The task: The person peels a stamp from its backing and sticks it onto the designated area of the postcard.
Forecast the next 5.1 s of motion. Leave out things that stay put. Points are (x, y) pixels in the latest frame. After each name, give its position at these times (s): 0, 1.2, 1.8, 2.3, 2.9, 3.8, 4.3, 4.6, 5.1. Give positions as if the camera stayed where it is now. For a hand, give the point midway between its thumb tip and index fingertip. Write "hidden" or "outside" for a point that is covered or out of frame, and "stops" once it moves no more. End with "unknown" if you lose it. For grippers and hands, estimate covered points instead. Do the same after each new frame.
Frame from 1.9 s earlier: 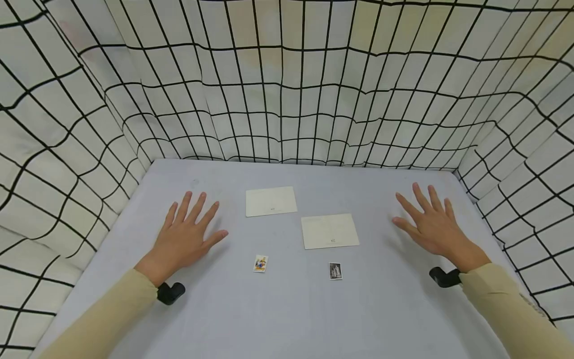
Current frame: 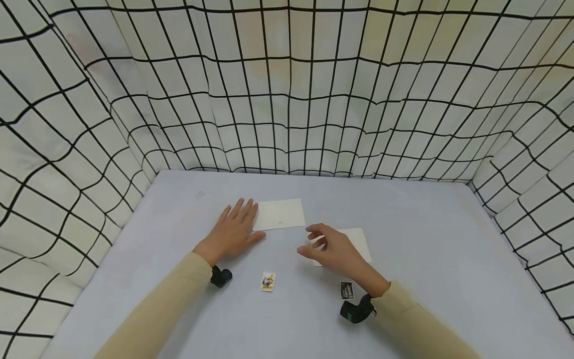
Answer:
colorful postage stamp: (267, 282) (267, 282) (267, 283) (267, 284) (281, 273) (305, 234) (303, 234) (302, 235) (301, 238)
right hand: (291, 239) (260, 275) (259, 279) (259, 279) (270, 269) (294, 229) stops

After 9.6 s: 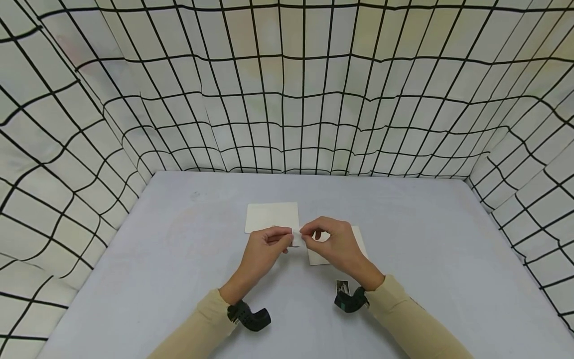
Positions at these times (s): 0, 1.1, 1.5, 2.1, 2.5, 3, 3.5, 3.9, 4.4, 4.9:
colorful postage stamp: (296, 238) (291, 235) (284, 232) (284, 227) (281, 229) (285, 231) (290, 234) (290, 238) stops
small white backing paper: hidden (295, 250) (291, 263) (290, 280) stops
left hand: (283, 235) (275, 232) (269, 228) (268, 225) (265, 226) (269, 229) (273, 231) stops
right hand: (292, 234) (288, 247) (283, 258) (280, 272) (278, 273) (283, 258) (286, 239) stops

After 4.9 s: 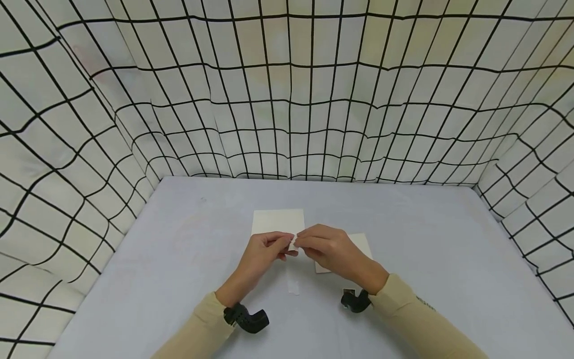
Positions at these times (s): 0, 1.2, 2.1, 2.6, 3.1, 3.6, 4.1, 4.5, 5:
colorful postage stamp: (293, 243) (303, 211) (298, 210) stops
left hand: (283, 237) (267, 220) stops
right hand: (289, 245) (295, 210) (290, 205) (288, 209) (288, 210) (289, 212) (289, 212) (290, 212) (289, 207)

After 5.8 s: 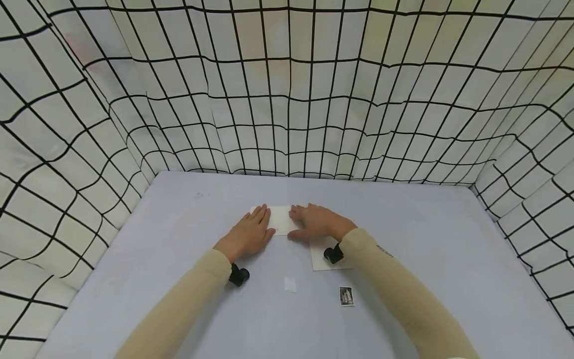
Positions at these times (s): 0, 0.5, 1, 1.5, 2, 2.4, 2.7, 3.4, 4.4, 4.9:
black-and-white postage stamp: (346, 296) (346, 296) (346, 296) (346, 296) (346, 296) (346, 296) (346, 296) (346, 294) (348, 291) (350, 275)
left hand: (260, 219) (261, 220) (265, 217) (295, 224) (312, 237) unknown

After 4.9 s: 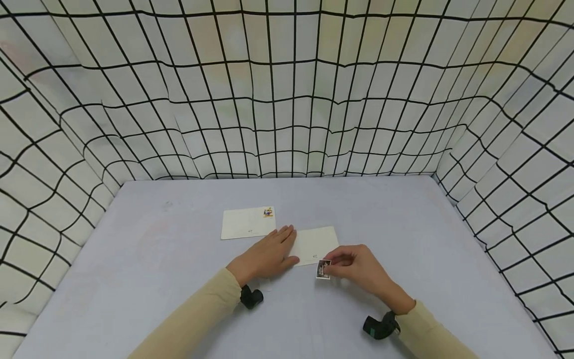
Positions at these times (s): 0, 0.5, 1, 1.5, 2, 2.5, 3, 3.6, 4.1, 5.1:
black-and-white postage stamp: (323, 269) (324, 254) (321, 251) (315, 252) (312, 254) (311, 257) (310, 255) (314, 247) (316, 248) (316, 254)
right hand: (312, 265) (314, 252) (312, 248) (308, 250) (308, 255) (306, 259) (308, 256) (310, 247) stops

